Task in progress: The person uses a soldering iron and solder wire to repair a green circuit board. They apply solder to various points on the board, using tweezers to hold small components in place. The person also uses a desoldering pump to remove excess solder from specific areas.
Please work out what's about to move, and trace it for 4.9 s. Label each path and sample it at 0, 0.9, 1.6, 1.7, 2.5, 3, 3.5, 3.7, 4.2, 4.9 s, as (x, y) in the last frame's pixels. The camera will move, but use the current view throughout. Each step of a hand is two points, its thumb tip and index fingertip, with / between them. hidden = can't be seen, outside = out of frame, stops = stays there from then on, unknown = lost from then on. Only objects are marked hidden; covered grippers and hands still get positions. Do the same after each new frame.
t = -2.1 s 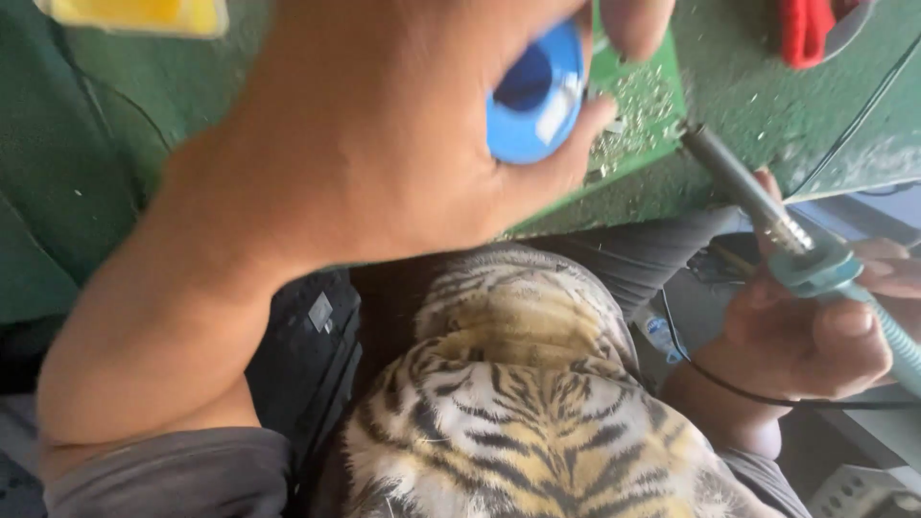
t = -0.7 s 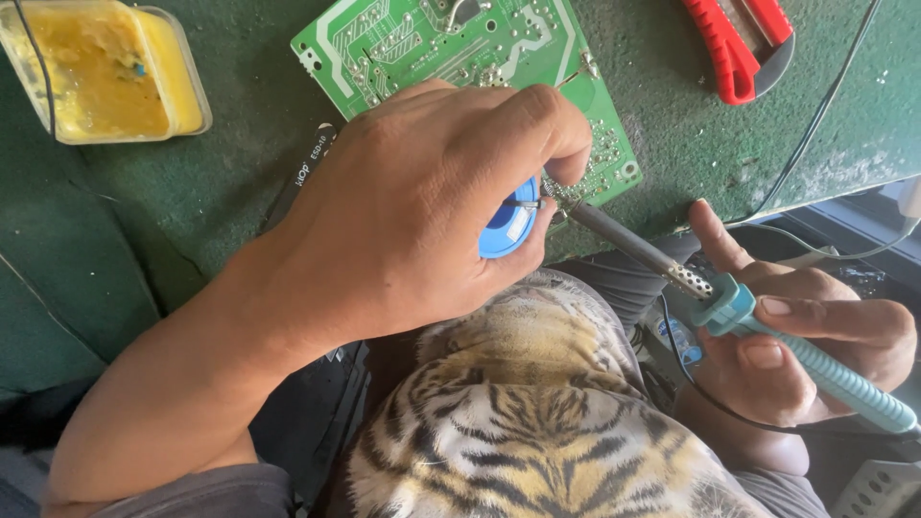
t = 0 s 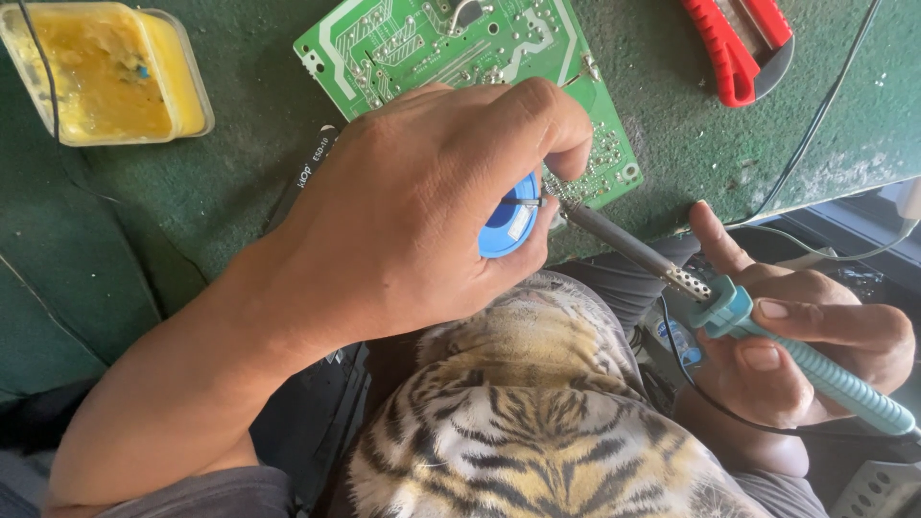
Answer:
teal-handled soldering iron: (722, 308) (720, 308) (721, 309) (719, 310) (806, 362) (762, 319) (724, 309) stops
left hand: (546, 195)/(559, 171) (539, 204)/(569, 170) (550, 204)/(565, 170) (548, 201)/(566, 171) (530, 211)/(535, 172) (513, 206)/(526, 166) (518, 212)/(530, 170) (510, 207)/(521, 171) (511, 202)/(521, 173) (508, 201)/(525, 166)
right hand: (762, 337)/(778, 324) (757, 344)/(768, 314) (761, 343)/(771, 324) (752, 347)/(764, 313) (850, 409)/(844, 372) (777, 362)/(776, 328) (760, 354)/(763, 303) (764, 357)/(762, 302) (761, 358)/(762, 301) (761, 349)/(763, 306)

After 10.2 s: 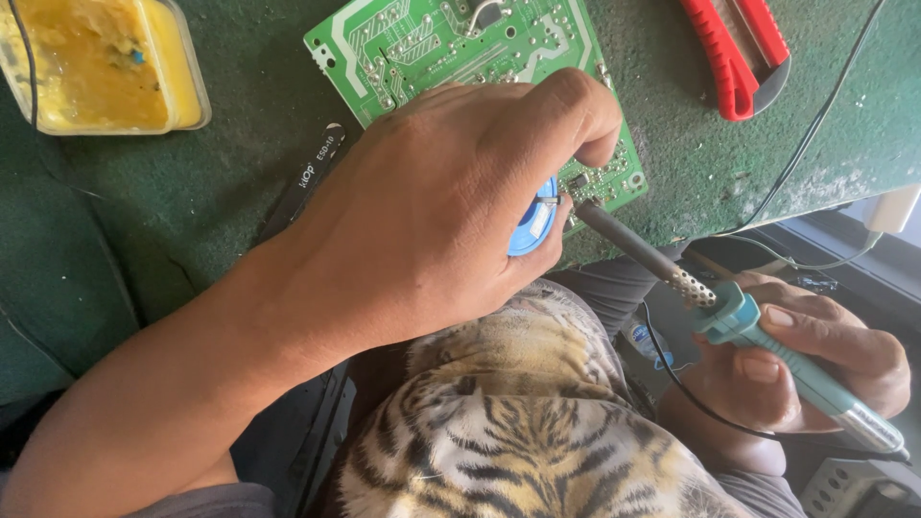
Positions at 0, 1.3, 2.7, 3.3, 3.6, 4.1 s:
teal-handled soldering iron: (730, 314) (722, 312) outside (813, 328) (754, 329) (722, 319)
blue spool of solder wire: (534, 217) (536, 220) (511, 158) (530, 205) (542, 222) (542, 228)
left hand: (549, 199)/(582, 164) (550, 202)/(581, 167) (612, 152)/(583, 68) (550, 235)/(627, 156) (545, 229)/(631, 167) (544, 209)/(629, 161)
right hand: (766, 346)/(765, 310) (757, 354)/(766, 308) outside (843, 382)/(826, 343) (798, 364)/(814, 341) (756, 372)/(770, 329)

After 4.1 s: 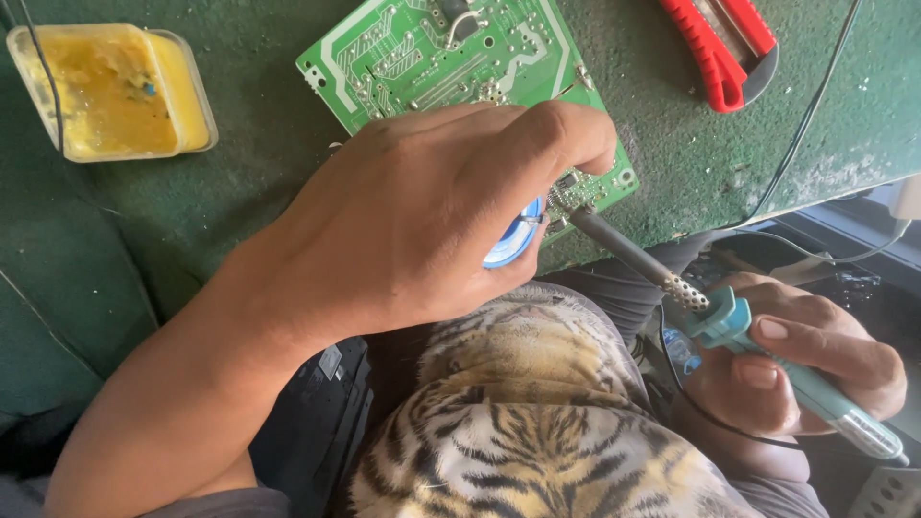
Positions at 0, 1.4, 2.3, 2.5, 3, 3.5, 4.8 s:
blue spool of solder wire: (514, 235) (518, 233) (520, 235) (518, 236) (522, 242) (525, 246) (527, 252)
left hand: (520, 216)/(582, 169) (519, 208)/(583, 165) (520, 211)/(586, 164) (516, 207)/(587, 165) (512, 209)/(595, 165) (510, 200)/(600, 172) (501, 212)/(599, 177)
right hand: (755, 370)/(766, 326) (752, 358)/(762, 323) (754, 368)/(765, 327) (751, 366)/(757, 320) (754, 368)/(759, 323) (749, 360)/(758, 321) (753, 332)/(731, 366)

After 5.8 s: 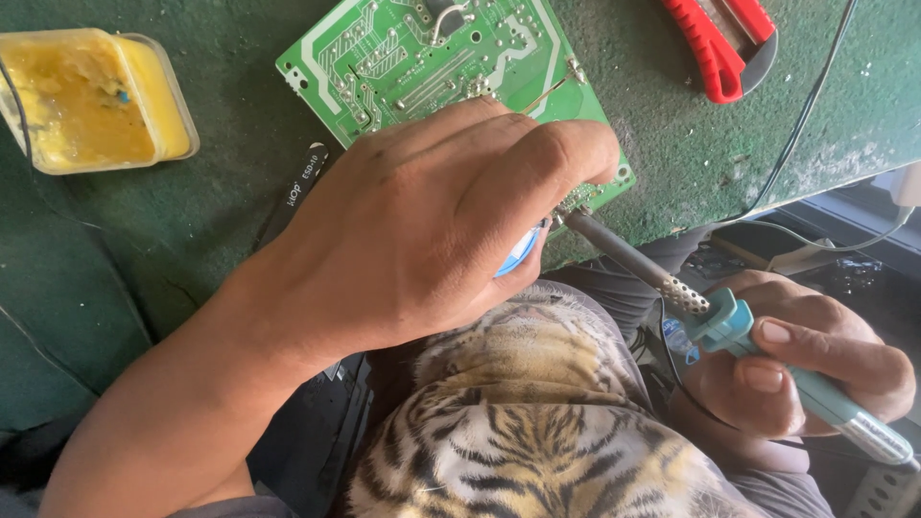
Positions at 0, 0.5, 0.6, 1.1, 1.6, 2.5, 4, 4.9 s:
teal-handled soldering iron: (719, 321) (717, 322) (719, 322) outside outside (918, 186) (888, 243) (869, 179)
blue spool of solder wire: (520, 250) (520, 253) (520, 253) (454, 129) (564, 249) (622, 232) (583, 217) (408, 112)
left hand: (491, 207)/(592, 171) (491, 208)/(590, 170) (498, 209)/(594, 169) (518, 127)/(494, 53) (587, 331)/(622, 68) (633, 285)/(654, 53) (643, 321)/(588, 6) (521, 192)/(511, 123)
right hand: (755, 334)/(769, 372) (750, 329)/(749, 387) (757, 330)/(763, 392) (896, 404)/(861, 404) (898, 361)/outside (716, 242)/(885, 313) (653, 271)/(802, 339) (663, 225)/(828, 239)

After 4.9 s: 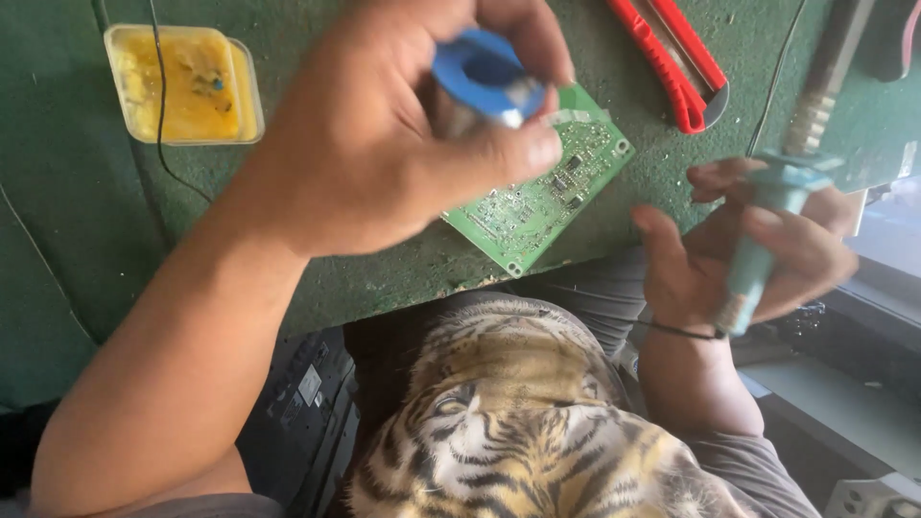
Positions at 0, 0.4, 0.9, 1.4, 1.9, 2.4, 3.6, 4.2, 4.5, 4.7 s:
teal-handled soldering iron: (789, 176) (756, 200) (889, 229) (866, 293) (744, 305) (689, 297) (683, 292) stops
blue spool of solder wire: (482, 89) (544, 186) (480, 159) (478, 171) (489, 197) (491, 207) hidden hidden hidden hidden
left hand: (555, 150)/(552, 100) (577, 249)/(595, 204) (537, 188)/(520, 183) (482, 163)/(463, 176) (470, 170)/(438, 191) (476, 171)/(446, 186) (474, 155)/(440, 188) (479, 156)/(449, 191) stops
right hand: (643, 217)/(764, 219) (618, 232)/(745, 262) (842, 276)/(864, 280) (877, 259)/(907, 314) (772, 324)/(792, 330) (717, 320)/(736, 320) (711, 316)/(727, 307) (708, 320)/(726, 303) (711, 320)/(726, 304) (712, 319)/(729, 310)

